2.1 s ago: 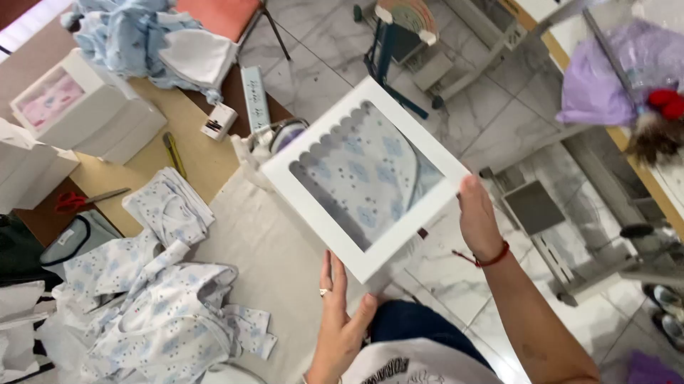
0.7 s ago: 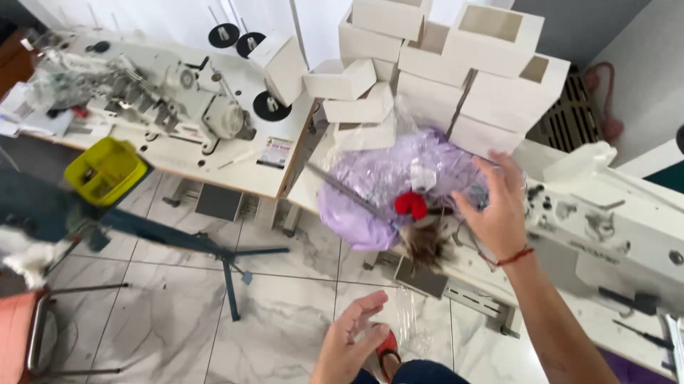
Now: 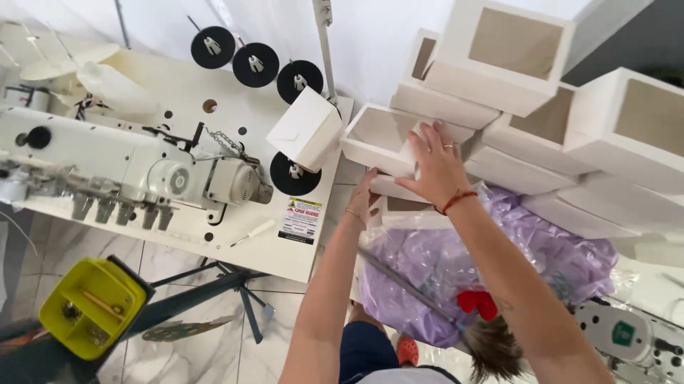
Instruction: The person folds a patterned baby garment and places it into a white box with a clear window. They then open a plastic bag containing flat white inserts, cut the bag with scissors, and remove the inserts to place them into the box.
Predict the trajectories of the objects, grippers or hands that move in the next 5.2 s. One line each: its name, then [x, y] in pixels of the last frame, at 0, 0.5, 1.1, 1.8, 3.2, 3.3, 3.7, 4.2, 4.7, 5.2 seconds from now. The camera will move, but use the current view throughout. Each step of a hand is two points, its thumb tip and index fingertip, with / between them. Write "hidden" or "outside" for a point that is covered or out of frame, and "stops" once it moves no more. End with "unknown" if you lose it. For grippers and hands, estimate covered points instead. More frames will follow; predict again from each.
small white window box: [306, 128] [306, 128] [405, 223] [540, 279] outside outside outside outside outside outside
small white window box: [385, 139] [385, 127] [383, 120] [340, 176] outside outside stops
left hand: [378, 168]/[373, 174] [328, 164]/[313, 158] [379, 278]/[371, 184] [311, 209]/[283, 199] outside outside outside outside outside outside
right hand: [399, 183]/[410, 134] [398, 186]/[397, 139] [411, 233]/[431, 167] [549, 315]/[578, 281] outside outside outside outside outside outside

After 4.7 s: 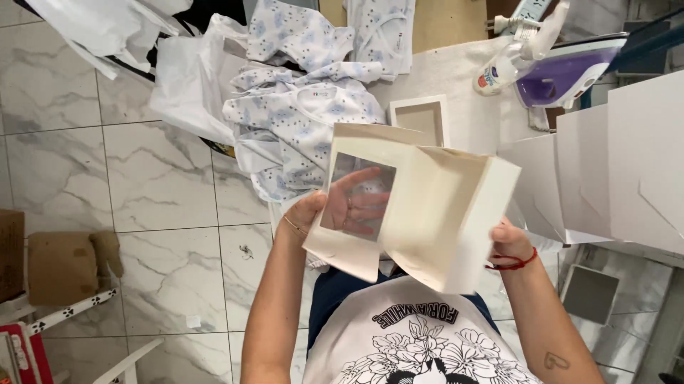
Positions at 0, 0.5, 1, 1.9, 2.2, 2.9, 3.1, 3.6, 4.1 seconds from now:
small white window box: [411, 208] [437, 207] [421, 177] [421, 195] [421, 195] [421, 195] [421, 195] [414, 205] [411, 203]
folded white baby pants: [313, 229] [313, 229] [313, 229] [313, 229] [313, 229] [321, 232] [364, 227] [408, 231] [396, 232]
left hand: [318, 201]/[379, 170] [383, 201]/[427, 193] [401, 243]/[375, 197] [279, 243]/[284, 241] [285, 243]/[289, 236] [312, 227]/[300, 222] [355, 233]/[332, 241] [367, 238]/[357, 220] [365, 238]/[361, 218]
right hand: [496, 236]/[457, 203] [501, 240]/[478, 187] [440, 263]/[432, 210] [458, 237]/[469, 215] [453, 237]/[464, 213] [423, 242]/[430, 208] [394, 276]/[415, 194] [414, 235]/[425, 214] [406, 235]/[426, 205]

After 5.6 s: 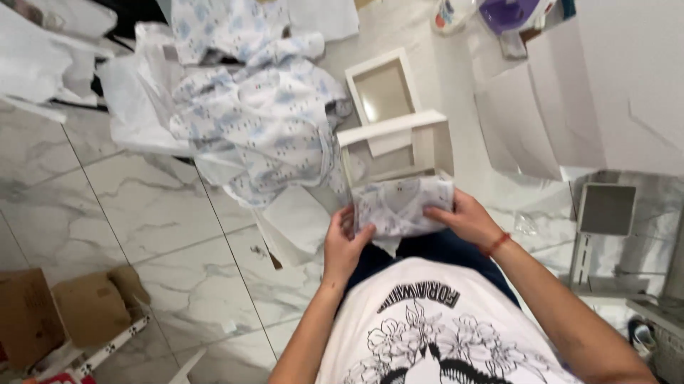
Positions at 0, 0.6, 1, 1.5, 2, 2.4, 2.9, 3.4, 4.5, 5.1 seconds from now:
small white window box: [398, 176] [395, 178] [386, 176] [398, 198] [395, 209] [393, 208] [441, 175] outside outside outside
small white window box: [383, 98] [383, 98] [383, 98] [383, 98] [383, 98] [383, 98] [383, 98] [383, 98] [423, 186] [415, 169]
folded patterned baby garment: [402, 206] [396, 211] [391, 206] [400, 227] [393, 215] [389, 214] [457, 211] outside hidden hidden
left hand: [376, 227]/[355, 207] [365, 224]/[366, 225] [366, 226]/[362, 227] [344, 224]/[343, 174] [353, 226]/[367, 213] [362, 231]/[353, 216] [391, 238]/[392, 240] outside [384, 213]/[402, 162] [411, 207]/[381, 165]
right hand: [427, 212]/[429, 198] [437, 216]/[430, 184] [425, 204]/[427, 204] [444, 200]/[436, 162] [447, 218]/[427, 207] [426, 226]/[435, 193] [539, 232]/[561, 210] outside [466, 142]/[445, 176] [404, 195]/[450, 134]

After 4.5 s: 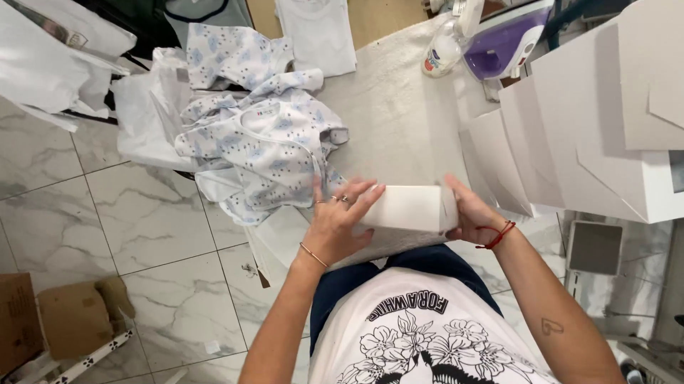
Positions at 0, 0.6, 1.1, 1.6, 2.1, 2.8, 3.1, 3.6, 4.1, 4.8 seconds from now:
small white window box: [404, 211] [394, 196] [386, 215] [386, 212] [419, 174] [377, 201] [364, 196] [364, 196] [364, 196] [385, 195]
folded white baby pants: [282, 233] [282, 233] [282, 233] [282, 233] [282, 233] [286, 245] [287, 246] [369, 235] [376, 224] [381, 221]
left hand: [368, 234]/[385, 188] [392, 230]/[366, 190] [305, 229]/[331, 184] [302, 210]/[363, 191] [350, 206]/[369, 214] [310, 231]/[300, 222] [282, 242]/[270, 236] [363, 256]/[351, 236] [357, 240]/[351, 233] [355, 227]/[349, 202]
right hand: [446, 173]/[428, 203] [383, 219]/[430, 165] [462, 240]/[434, 204] [467, 236]/[427, 206] [448, 230]/[427, 192] [416, 235]/[428, 209] [409, 225]/[408, 202] [399, 239]/[399, 194] [399, 221]/[414, 202] [408, 222]/[404, 216]

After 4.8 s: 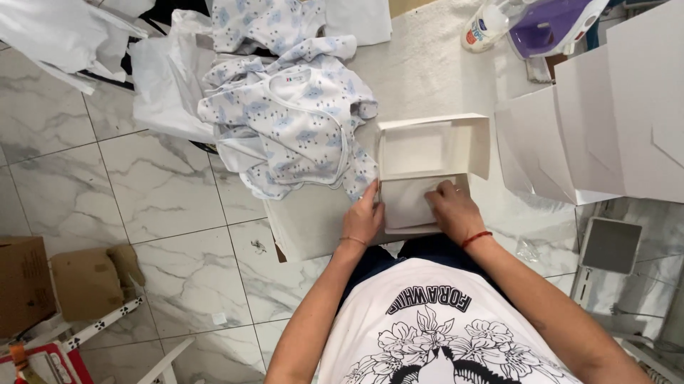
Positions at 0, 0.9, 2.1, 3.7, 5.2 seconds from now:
small white window box: [427, 173] [451, 198] [425, 214] hidden hidden
folded white baby pants: [411, 203] [433, 201] [419, 211] hidden hidden
cloud-patterned baby bodysuit: [294, 123] [294, 123] [294, 121] [301, 122] [429, 168]
left hand: [380, 209]/[375, 182] [398, 225]/[412, 218] [281, 135]/[259, 131] [285, 129]/[269, 130] [354, 226]/[350, 206]
right hand: [435, 207]/[431, 200] [476, 219]/[463, 202] [447, 214]/[463, 211] [658, 274]/[641, 256] [455, 202]/[457, 185]

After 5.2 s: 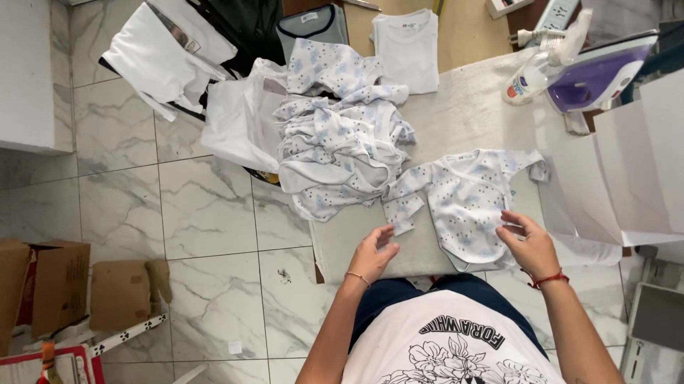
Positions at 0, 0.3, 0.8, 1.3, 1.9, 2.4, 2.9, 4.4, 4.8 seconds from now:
white plastic bag of flat inserts: [244, 119] [244, 119] [244, 119] [244, 119] [244, 119] [247, 105] [243, 103] [188, 45] [190, 39]
left hand: [397, 245]/[394, 227] [403, 234]/[402, 217] [306, 241]/[305, 233] [230, 211]/[232, 202] [214, 171]/[218, 163] [210, 121]/[201, 129] [218, 136]/[220, 142] [206, 35]/[208, 44] [205, 41]/[207, 40]
right hand: [499, 229]/[501, 215] [479, 223]/[477, 208] [365, 223]/[355, 210] [208, 211]/[207, 198] [241, 141]/[246, 126] [261, 116]/[284, 119] [232, 85]/[246, 86] [193, 35]/[202, 23] [196, 34]/[202, 28]

